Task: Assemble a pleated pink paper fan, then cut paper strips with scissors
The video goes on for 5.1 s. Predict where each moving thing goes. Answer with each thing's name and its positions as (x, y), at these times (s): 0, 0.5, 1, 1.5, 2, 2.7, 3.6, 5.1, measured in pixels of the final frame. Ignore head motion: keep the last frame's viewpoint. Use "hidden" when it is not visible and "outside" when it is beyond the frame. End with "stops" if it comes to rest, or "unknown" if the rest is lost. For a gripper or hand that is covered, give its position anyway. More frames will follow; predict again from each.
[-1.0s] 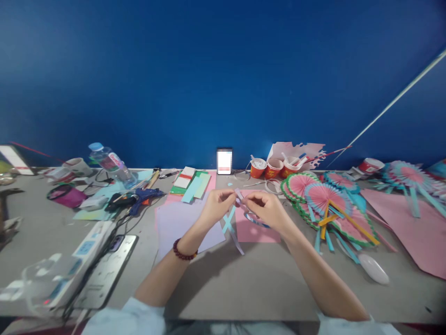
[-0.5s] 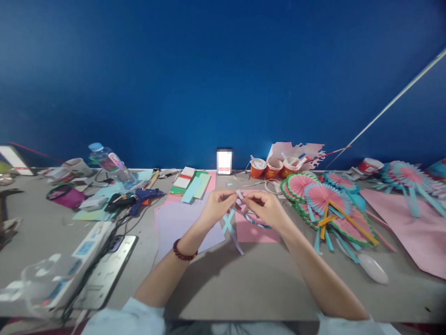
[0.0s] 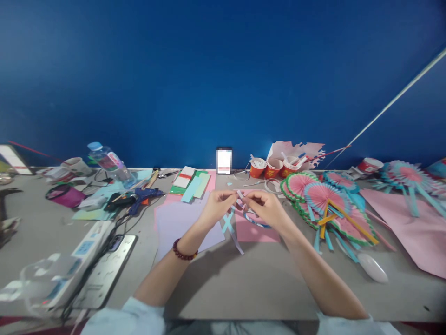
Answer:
thin roll of tape with blue-printed core: (256, 216) (256, 216) (257, 217) (256, 219) (256, 220) (257, 224) (259, 225) (256, 229)

